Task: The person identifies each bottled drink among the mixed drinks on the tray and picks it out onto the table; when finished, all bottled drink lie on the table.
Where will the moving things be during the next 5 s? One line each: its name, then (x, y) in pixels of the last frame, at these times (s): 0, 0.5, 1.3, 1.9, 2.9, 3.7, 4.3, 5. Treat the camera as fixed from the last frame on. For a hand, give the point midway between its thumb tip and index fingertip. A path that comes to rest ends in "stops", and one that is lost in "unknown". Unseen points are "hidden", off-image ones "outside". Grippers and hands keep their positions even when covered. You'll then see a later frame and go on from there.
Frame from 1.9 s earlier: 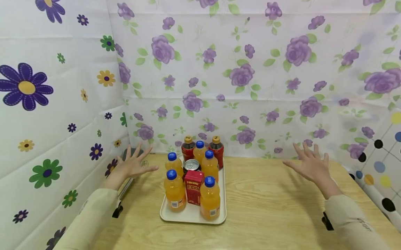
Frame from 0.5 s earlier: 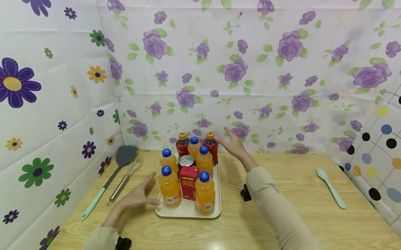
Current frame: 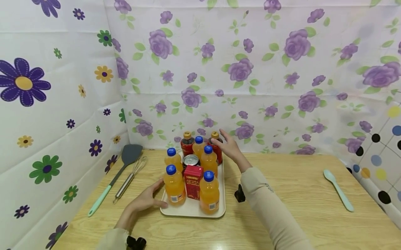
red-labelled tea bottle with yellow cap: (216, 148) (216, 148) (217, 149) (228, 140) (278, 137) (290, 150) stops
right hand: (214, 134) (212, 134) (213, 135) (227, 124) (278, 119) (292, 133) (295, 135) (290, 122)

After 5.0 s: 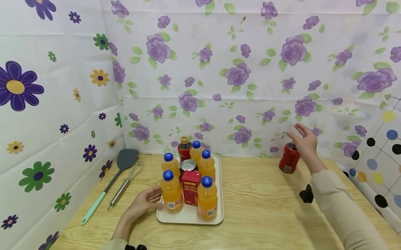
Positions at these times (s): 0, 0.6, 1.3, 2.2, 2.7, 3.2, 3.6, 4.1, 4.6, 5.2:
orange juice bottle with blue cap: (207, 167) (207, 167) (207, 167) (207, 167) (218, 157) (250, 150) (267, 151) (269, 154) stops
right hand: (287, 126) (239, 132) (203, 150) (202, 153) (215, 141) (246, 132) (263, 133) (266, 135) (267, 137) (268, 131)

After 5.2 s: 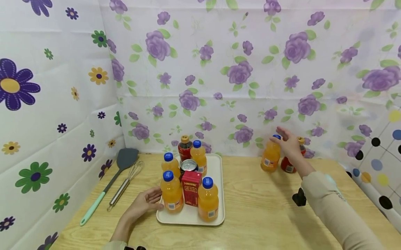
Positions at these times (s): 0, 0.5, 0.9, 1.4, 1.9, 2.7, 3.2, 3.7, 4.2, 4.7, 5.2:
orange juice bottle with blue cap: (199, 156) (199, 156) (199, 156) (199, 156) (199, 157) (205, 151) (234, 141) (249, 150) stops
right hand: (270, 130) (258, 124) (224, 130) (195, 142) (193, 144) (203, 134) (233, 123) (246, 133) (247, 137) (246, 136) (233, 121)

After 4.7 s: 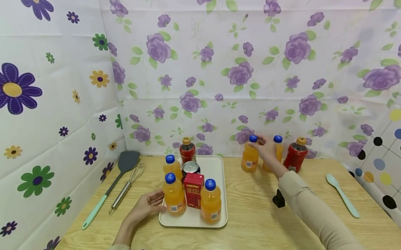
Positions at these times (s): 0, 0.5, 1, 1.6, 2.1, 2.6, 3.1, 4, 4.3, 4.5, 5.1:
red-labelled tea bottle with yellow cap: (187, 151) (187, 151) (187, 151) (187, 151) (192, 153) (204, 145) (234, 140) (295, 160) (305, 167) (308, 171) (309, 174)
right hand: (248, 137) (235, 122) (192, 128) (183, 141) (187, 141) (199, 128) (232, 119) (295, 140) (305, 146) (308, 151) (309, 154)

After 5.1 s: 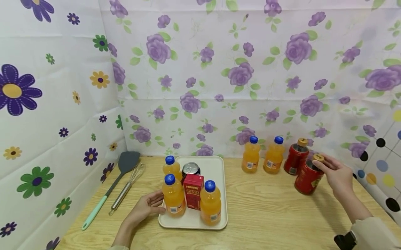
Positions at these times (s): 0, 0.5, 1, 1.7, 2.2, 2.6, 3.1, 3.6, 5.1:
orange juice bottle with blue cap: (211, 203) (211, 203) (211, 203) (211, 203) (211, 203) (211, 203) (212, 201) (234, 183) (281, 172)
right hand: (310, 155) (310, 147) (268, 152) (217, 173) (202, 185) (202, 185) (205, 181) (230, 163) (280, 151)

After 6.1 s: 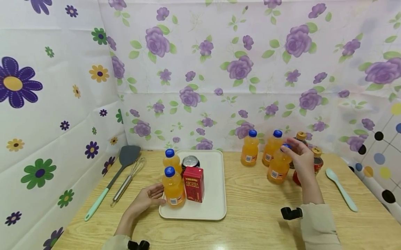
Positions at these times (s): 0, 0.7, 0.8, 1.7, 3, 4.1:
orange juice bottle with blue cap: (174, 188) (174, 188) (174, 188) (174, 188) (174, 187) (206, 148)
right hand: (279, 141) (251, 141) (241, 143) (175, 163) (165, 169) (206, 121)

